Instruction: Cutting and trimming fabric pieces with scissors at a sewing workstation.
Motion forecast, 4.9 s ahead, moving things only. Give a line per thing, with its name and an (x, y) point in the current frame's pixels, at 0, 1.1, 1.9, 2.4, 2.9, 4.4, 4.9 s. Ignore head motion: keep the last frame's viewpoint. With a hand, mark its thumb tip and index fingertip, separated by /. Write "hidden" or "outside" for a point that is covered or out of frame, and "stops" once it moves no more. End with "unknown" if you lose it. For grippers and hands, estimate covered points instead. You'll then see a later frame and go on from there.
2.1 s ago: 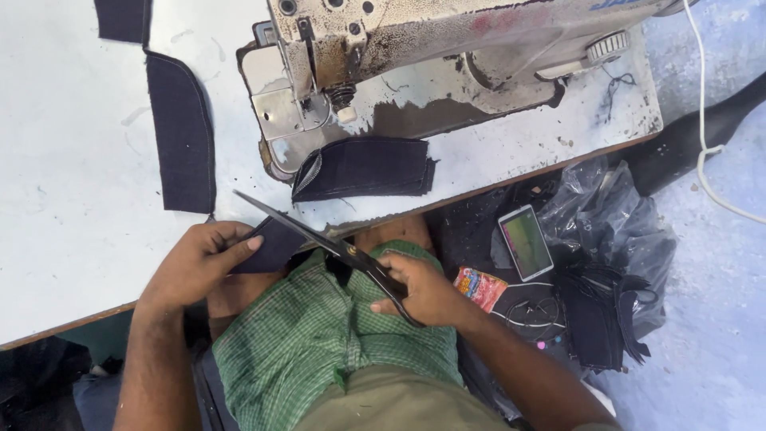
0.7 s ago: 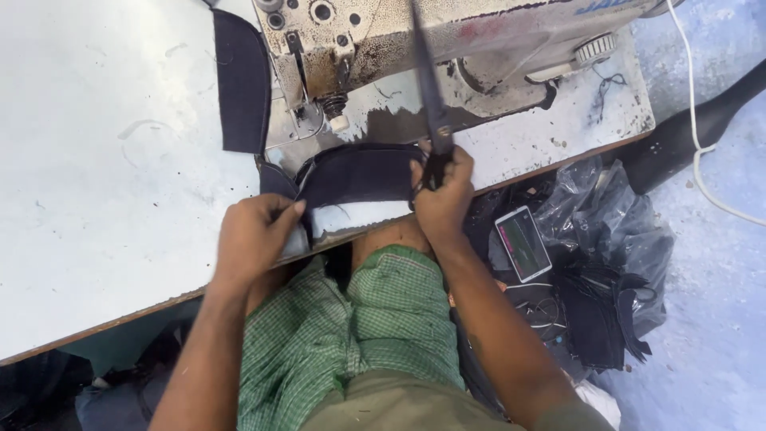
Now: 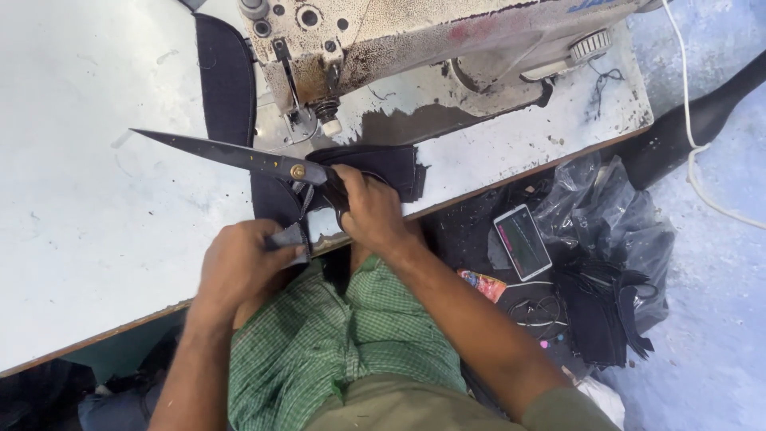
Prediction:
large black tailor's scissors: (291, 170) (363, 253) (360, 264) (311, 243) (445, 139) (336, 195) (353, 267)
curved dark denim piece: (371, 168) (348, 176) (348, 176) (348, 176) (348, 176) hidden hidden
curved dark denim piece: (279, 215) (259, 246) (248, 257) (259, 271) (362, 200) (350, 176) (350, 176)
curved dark denim piece: (227, 81) (227, 81) (227, 81) (183, 152) (255, 214) (258, 238) (260, 245)
curved dark denim piece: hidden (161, 30) (161, 30) (156, 35) (195, 121) (186, 137) (186, 137)
left hand: (300, 248)/(279, 244) (262, 243)/(263, 249) (263, 270)/(265, 271) (223, 262)/(229, 230) (308, 243)/(308, 246) (260, 233)/(258, 240) (262, 242)/(263, 249)
right hand: (351, 202)/(340, 165) (396, 326)/(392, 279) (383, 322)/(382, 285) (327, 314)/(330, 265) (428, 191)/(450, 164) (352, 258)/(359, 210) (388, 333)/(382, 298)

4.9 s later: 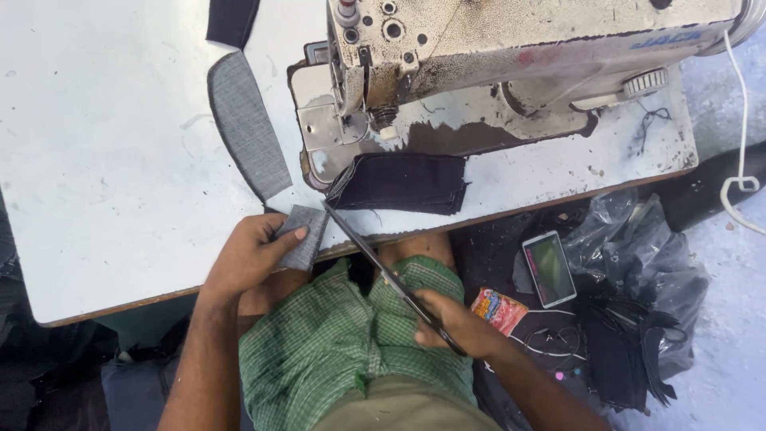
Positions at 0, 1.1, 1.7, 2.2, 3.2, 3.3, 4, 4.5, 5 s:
large black tailor's scissors: (383, 269) (462, 219) (410, 178) (338, 166) (390, 270) (390, 269) (470, 214) (481, 142) (346, 178)
curved dark denim piece: (302, 236) (401, 252) (388, 185) (414, 172) (403, 183) (403, 183) (403, 183) hidden hidden
curved dark denim piece: (248, 126) (272, 212) (293, 170) (307, 237) (313, 249) (312, 249) (364, 269) (406, 181) (417, 171)
curved dark denim piece: (232, 22) (261, 114) (302, 74) (260, 124) (268, 155) (268, 155) (267, 173) (299, 184) (299, 202)
curved dark denim piece: hidden outside outside outside (246, 21) (246, 21) (246, 31) (255, 138) (255, 138)
left hand: (303, 234)/(301, 241) (324, 281)/(320, 265) (343, 179)/(330, 204) (303, 239)/(292, 242) (300, 252)/(309, 246) (299, 252)/(307, 246) (298, 278)/(291, 277) (349, 186)/(334, 207) (338, 183)/(327, 179)
right hand: (412, 339)/(406, 303) (451, 267)/(468, 230) (444, 196)/(440, 162) (373, 191)/(377, 155) (415, 327)/(408, 294) (416, 325)/(409, 301) (424, 281)/(446, 236) (454, 177)/(491, 163) (390, 198)/(385, 163)

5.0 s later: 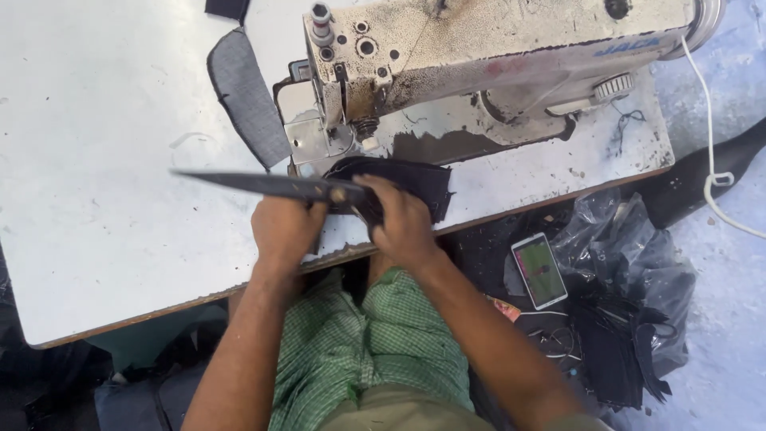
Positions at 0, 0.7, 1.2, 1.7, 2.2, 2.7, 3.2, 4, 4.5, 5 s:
large black tailor's scissors: (332, 193) (319, 186) (306, 178) (374, 272) (396, 301) (382, 282) (391, 246) (407, 173) (311, 175) (390, 289)
curved dark denim piece: (401, 182) (397, 188) (389, 184) (375, 196) (375, 196) (375, 196) (375, 196) hidden hidden hidden
curved dark denim piece: (287, 217) (289, 240) (278, 252) (282, 256) (281, 260) (278, 265) (309, 285) (364, 198) (377, 192) (365, 198)
curved dark denim piece: (248, 98) (248, 98) (248, 98) (248, 98) (248, 98) (248, 98) (235, 160) (246, 195) (270, 265) (284, 265)
curved dark denim piece: (227, 7) (227, 7) (227, 7) (227, 7) (227, 7) (227, 7) (227, 7) (227, 7) (222, 132) (239, 138)
curved dark denim piece: hidden hidden hidden hidden hidden hidden hidden (227, 4) (209, 29) (214, 39)
left hand: (324, 198)/(314, 194) (295, 258)/(285, 244) (279, 254)/(275, 250) (284, 255)/(287, 250) (288, 259)/(291, 254) (281, 269)/(287, 263) (287, 280)/(295, 248) (318, 209)/(309, 228) (283, 261)/(268, 266) (289, 259)/(291, 257)
right hand: (376, 209)/(368, 176) (356, 212)/(356, 175) (347, 207)/(351, 172) (399, 337)/(391, 291) (434, 362)/(422, 325) (409, 344)/(405, 312) (371, 320)/(380, 276) (433, 196)/(440, 166) (345, 205)/(353, 173) (425, 355)/(412, 314)

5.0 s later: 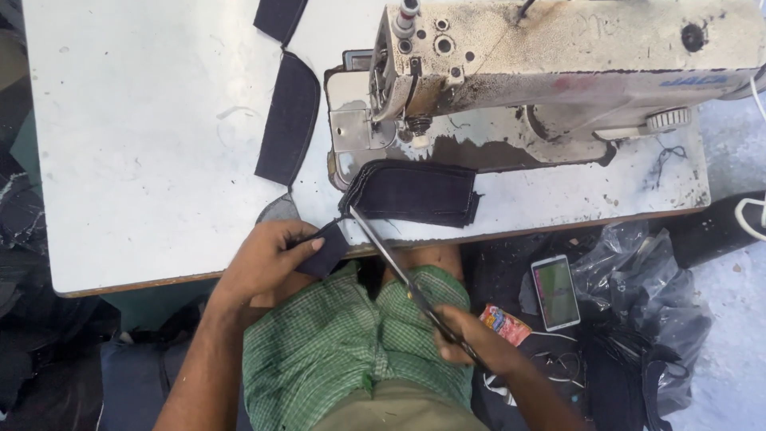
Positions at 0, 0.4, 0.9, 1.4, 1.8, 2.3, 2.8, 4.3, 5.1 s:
large black tailor's scissors: (409, 287) (391, 274) (418, 242) (508, 164) (373, 187) (362, 164) (400, 296) (469, 160) (335, 162)
curved dark denim piece: (323, 249) (317, 255) (355, 288) (415, 195) (433, 189) (426, 191) (410, 191) hidden hidden
curved dark denim piece: (288, 117) (288, 117) (303, 148) (318, 184) (314, 184) (309, 237) (312, 239) (413, 192) (424, 181)
curved dark denim piece: (279, 18) (279, 18) (294, 28) (303, 81) (303, 81) (303, 81) (303, 81) hidden (310, 244)
left hand: (319, 245)/(319, 243) (310, 252)/(311, 247) (320, 293)/(322, 275) (365, 203)/(349, 213) (358, 196)/(342, 209) (316, 237)/(311, 234) (319, 239)/(313, 242) (369, 210)/(361, 213) (316, 251)/(311, 240)
right hand: (439, 357)/(427, 315) (412, 334)/(411, 301) (393, 309)/(408, 262) (479, 192)/(515, 180) (393, 208)/(413, 180) (380, 209)/(396, 172) (432, 365)/(420, 332) (474, 187)/(499, 172) (368, 191)/(374, 156)

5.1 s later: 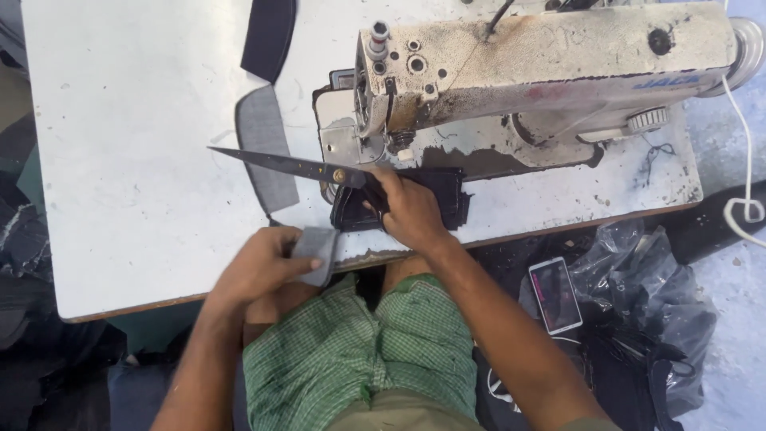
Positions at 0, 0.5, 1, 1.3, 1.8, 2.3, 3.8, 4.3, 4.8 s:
large black tailor's scissors: (334, 175) (404, 278) (399, 283) (387, 237) (492, 249) (427, 181) (396, 286) (391, 277) (481, 229)
curved dark denim piece: (419, 189) (408, 201) (408, 201) (408, 201) (408, 201) hidden hidden hidden hidden
curved dark denim piece: (311, 254) (315, 252) (314, 260) (334, 250) (398, 275) (403, 204) stops
curved dark denim piece: (266, 146) (266, 146) (266, 146) (295, 153) (250, 231) (308, 205) (323, 256) (313, 251) (379, 280)
curved dark denim piece: (268, 38) (268, 38) (268, 38) (268, 38) (260, 132) (299, 151) (299, 151) (299, 151) (287, 225)
curved dark denim piece: hidden hidden hidden hidden (278, 30) (302, 38) (302, 38) (302, 38) (288, 113)
left hand: (318, 261)/(313, 250) (313, 256)/(311, 253) (310, 271)/(308, 267) (348, 299)/(352, 280) (318, 289)/(306, 278) (354, 212)/(340, 232) (312, 255)/(310, 250) (330, 302)/(333, 300) (317, 307)/(301, 301)
right hand: (366, 201)/(371, 167) (432, 350)/(423, 313) (416, 344)/(416, 309) (379, 302)/(389, 261) (473, 298)/(490, 262) (471, 210)/(462, 173) (419, 343)/(414, 312) (396, 331)/(403, 285) (447, 282)/(474, 245)

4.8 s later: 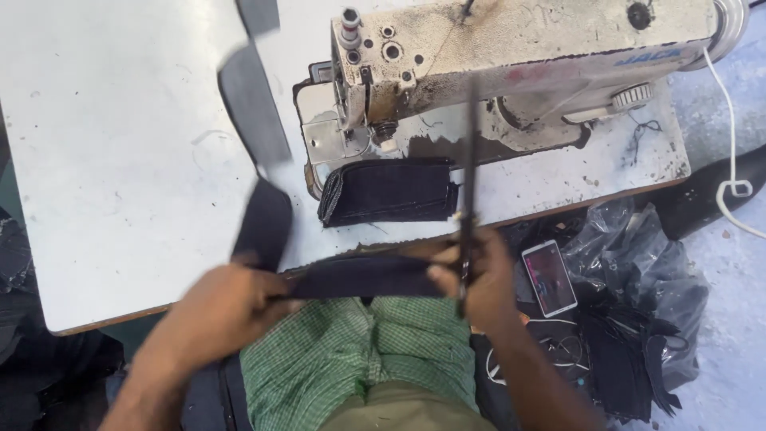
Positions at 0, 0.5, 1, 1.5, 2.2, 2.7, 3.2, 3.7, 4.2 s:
large black tailor's scissors: (467, 218) (426, 172) (319, 171) (406, 301) (387, 264) (404, 290) (437, 149) (335, 197) (325, 178)
curved dark denim piece: (359, 277) (381, 190) (396, 181) (382, 188) (382, 188) (382, 188) hidden hidden hidden
curved dark denim piece: (263, 225) (293, 204) (302, 243) (297, 242) (283, 243) (334, 280) (392, 186) (407, 176) (408, 185)
curved dark denim piece: (254, 108) (264, 127) (264, 127) (264, 127) (255, 131) (234, 159) (265, 195) (267, 187) (263, 204)
curved dark denim piece: (257, 16) (256, 26) (256, 26) (256, 26) (246, 29) (229, 45) (262, 95) stops
left hand: (303, 307)/(287, 301) (337, 208)/(323, 225) (306, 257)/(293, 250) (300, 249)/(293, 237) (307, 296)/(310, 290) (258, 246)/(258, 234) (339, 211)/(331, 218) (332, 202)/(316, 203) (321, 233)/(297, 212)
right hand: (435, 273)/(460, 234) (431, 188)/(450, 162) (349, 208)/(359, 169) (435, 357)/(423, 330) (395, 325)/(400, 278) (395, 333)/(402, 281) (452, 187)/(470, 157) (393, 211)/(372, 172) (360, 202)/(363, 166)

